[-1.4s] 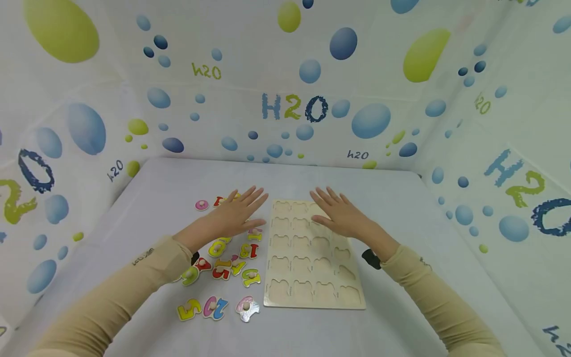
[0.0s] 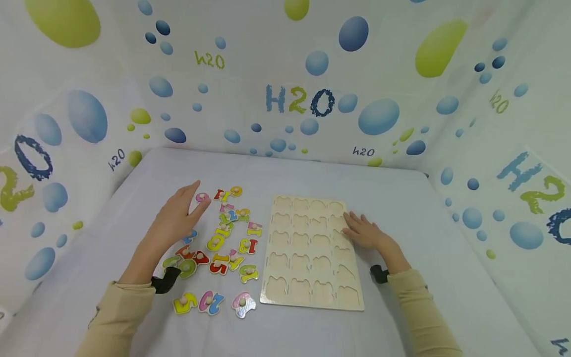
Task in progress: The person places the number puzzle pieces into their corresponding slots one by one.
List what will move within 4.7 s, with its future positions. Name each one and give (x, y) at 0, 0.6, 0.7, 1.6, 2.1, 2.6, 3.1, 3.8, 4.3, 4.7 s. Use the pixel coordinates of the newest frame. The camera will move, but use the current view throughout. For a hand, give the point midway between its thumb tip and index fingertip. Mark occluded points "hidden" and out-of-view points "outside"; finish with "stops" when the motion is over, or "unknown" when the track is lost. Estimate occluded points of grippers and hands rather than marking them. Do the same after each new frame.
blue and pink number 10 piece: (244, 303) (244, 303) (244, 303) (247, 303) (252, 302) (261, 300) (271, 299) (286, 241) (296, 235) (320, 277)
left hand: (198, 192) (221, 280) (230, 298) (238, 306) (244, 300) (253, 296) (267, 289) (280, 234) (298, 226) (321, 269)

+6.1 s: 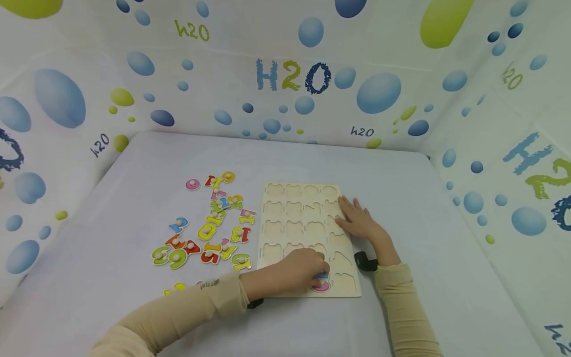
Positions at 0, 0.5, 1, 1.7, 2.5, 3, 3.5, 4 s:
yellow and green number 19 piece: (242, 262) (242, 262) (243, 262) (245, 262) (244, 260) (265, 236) (270, 227) (272, 248)
left hand: (317, 281) (313, 287) (274, 274) (241, 263) (239, 258) (257, 230) (261, 223) (263, 245)

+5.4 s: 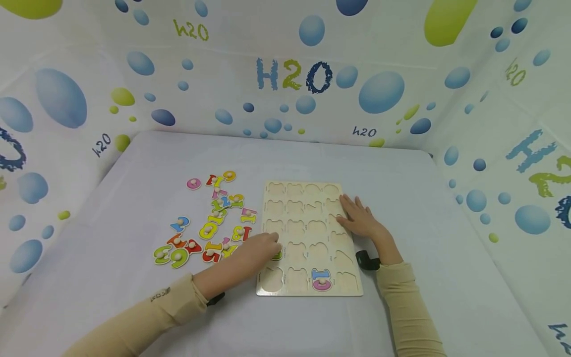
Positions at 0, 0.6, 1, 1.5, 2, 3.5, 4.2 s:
orange and red number 15 piece: (213, 253) (213, 253) (213, 253) (211, 254) (211, 253) (293, 189) (302, 194)
left hand: (267, 256) (255, 261) (213, 248) (207, 255) (206, 256) (284, 182) (292, 188)

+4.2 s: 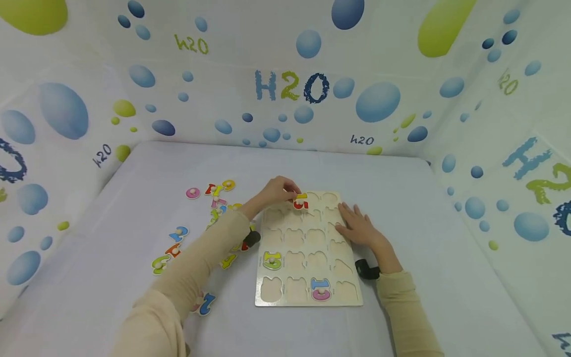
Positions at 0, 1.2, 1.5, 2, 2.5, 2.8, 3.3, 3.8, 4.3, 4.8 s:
orange and red number 15 piece: (301, 201) (298, 289) (299, 290) (302, 285) (297, 289) stops
red and yellow number 18 piece: (242, 242) (242, 242) (242, 242) (242, 242) (242, 242) (242, 242) (244, 241) (242, 242) (237, 250) (269, 234)
left hand: (291, 196) (290, 282) (291, 286) (289, 296) (266, 262) (243, 243) (240, 242) (238, 244) (232, 244) (260, 228)

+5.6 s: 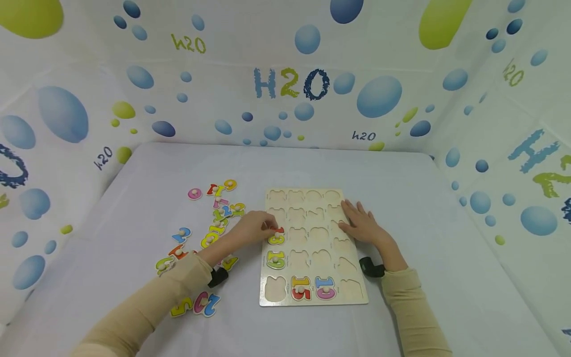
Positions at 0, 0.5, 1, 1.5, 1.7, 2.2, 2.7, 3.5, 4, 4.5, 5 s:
pink and yellow number 14 piece: (229, 263) (229, 263) (229, 263) (229, 263) (228, 262) (230, 261) (247, 256) (298, 262) (301, 262) (297, 265) (297, 265)
left hand: (270, 232) (272, 239) (263, 251) (224, 253) (221, 262) (227, 261) (247, 252) (291, 257) (288, 266) (274, 302) (201, 311)

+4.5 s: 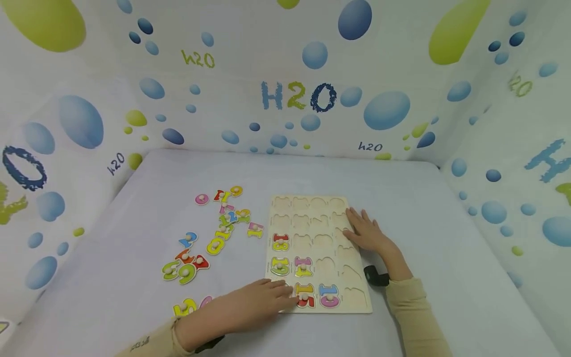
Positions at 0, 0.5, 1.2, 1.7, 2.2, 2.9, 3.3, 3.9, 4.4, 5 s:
blue and pink number 20 piece: (208, 301) (208, 301) (213, 309) (224, 304) (256, 283) (276, 295) stops
left hand: (279, 305) (207, 313) (209, 308) (217, 294) (250, 276) (272, 291) (273, 297) (275, 300) (275, 303) (258, 280)

